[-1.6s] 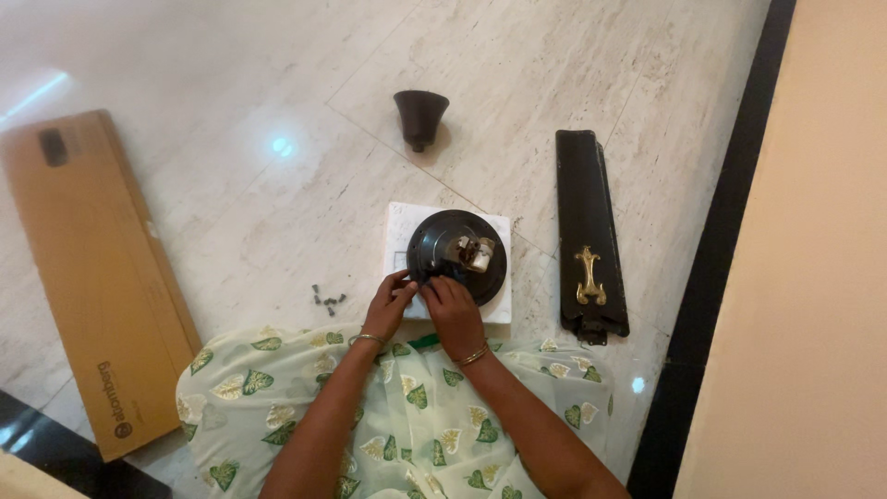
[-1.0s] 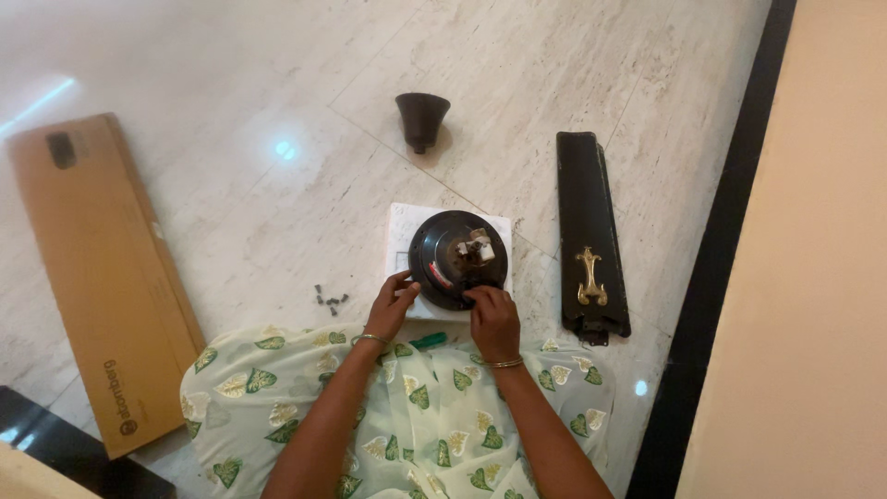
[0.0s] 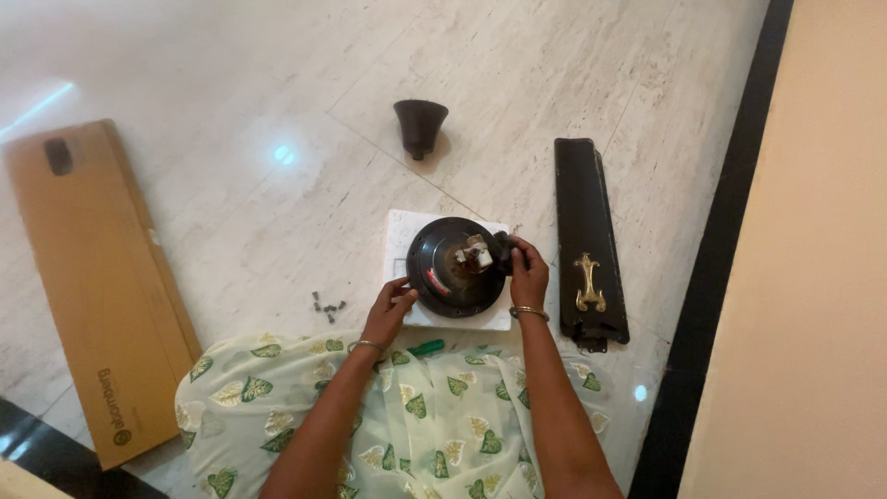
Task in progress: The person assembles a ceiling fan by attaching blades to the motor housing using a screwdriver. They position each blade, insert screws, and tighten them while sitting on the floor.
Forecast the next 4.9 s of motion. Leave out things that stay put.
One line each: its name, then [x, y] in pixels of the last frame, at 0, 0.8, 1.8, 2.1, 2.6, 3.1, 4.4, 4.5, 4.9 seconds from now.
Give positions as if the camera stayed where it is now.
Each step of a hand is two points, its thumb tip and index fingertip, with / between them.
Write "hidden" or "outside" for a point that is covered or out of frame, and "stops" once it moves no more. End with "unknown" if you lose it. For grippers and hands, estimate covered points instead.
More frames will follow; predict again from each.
small black cloth: [503, 251] [475, 253] [467, 251] [467, 251] [483, 260] [466, 276] [520, 275] [520, 264] [486, 268]
right hand: [509, 249]/[506, 239] [469, 260]/[475, 239] [457, 260]/[461, 249] [463, 254]/[463, 246] [470, 257]/[482, 245] [463, 294]/[461, 278] [529, 275]/[521, 263] [524, 267]/[521, 253] [480, 270]/[488, 255]

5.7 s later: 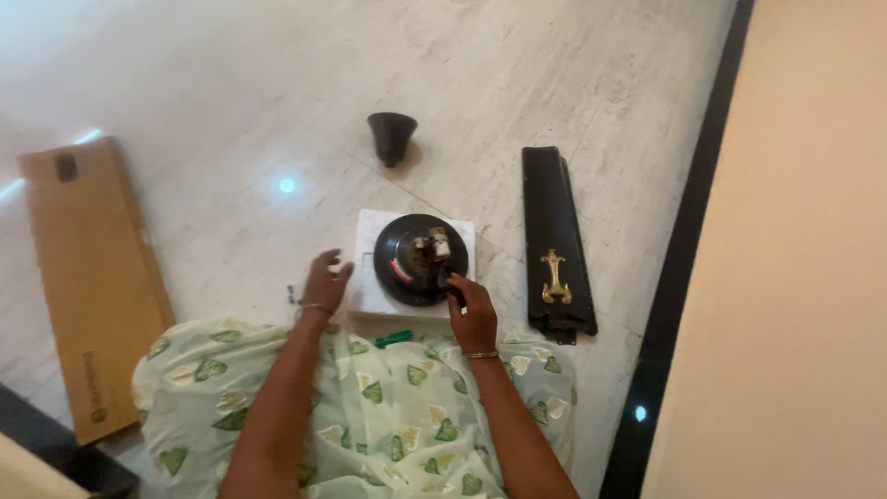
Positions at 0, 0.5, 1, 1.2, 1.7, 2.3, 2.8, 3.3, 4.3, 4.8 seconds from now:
small black cloth: [450, 284] [500, 308] [555, 365] [548, 351] [547, 355] [537, 307] [535, 308] [479, 268] [433, 280] [444, 280]
left hand: [351, 266]/[337, 252] [296, 269]/[279, 263] [325, 275]/[311, 267] [319, 275]/[303, 267] [341, 257]/[324, 244] [275, 393]/[217, 359] [294, 346]/[249, 310] [405, 307]/[389, 276] [410, 316]/[389, 279] [410, 315]/[391, 280]
right hand: [451, 293]/[452, 279] [497, 312]/[504, 301] [554, 380]/[560, 366] [549, 364]/[555, 353] [548, 362]/[553, 350] [541, 299]/[547, 290] [541, 300]/[545, 287] [482, 273]/[483, 260] [439, 300]/[435, 277] [451, 293]/[450, 274]

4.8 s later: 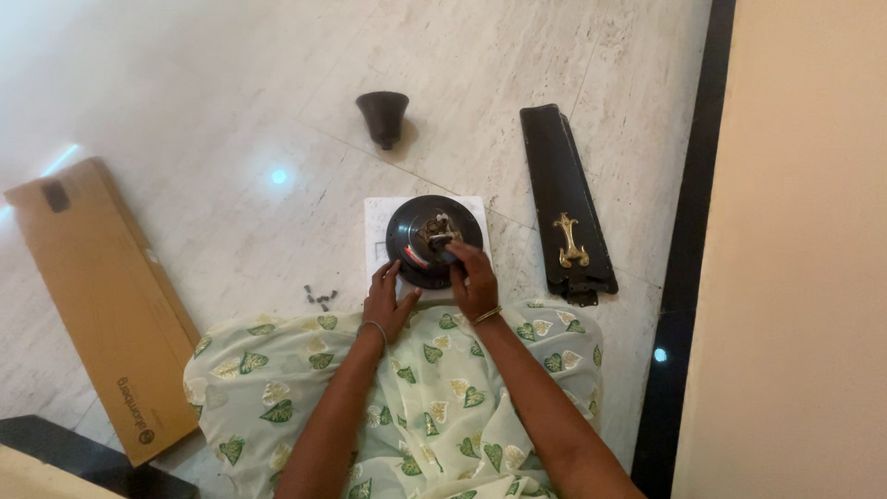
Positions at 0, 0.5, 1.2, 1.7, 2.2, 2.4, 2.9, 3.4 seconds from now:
small black cloth: [446, 252] [442, 226] [439, 227] [460, 228] [468, 247] [464, 253] [458, 242] [460, 249]
right hand: [455, 263]/[451, 246] [435, 232]/[440, 215] [436, 236]/[433, 218] [453, 230]/[455, 210] [459, 243]/[466, 237] [466, 246]/[469, 241] [463, 231]/[463, 227] [460, 247]/[459, 241]

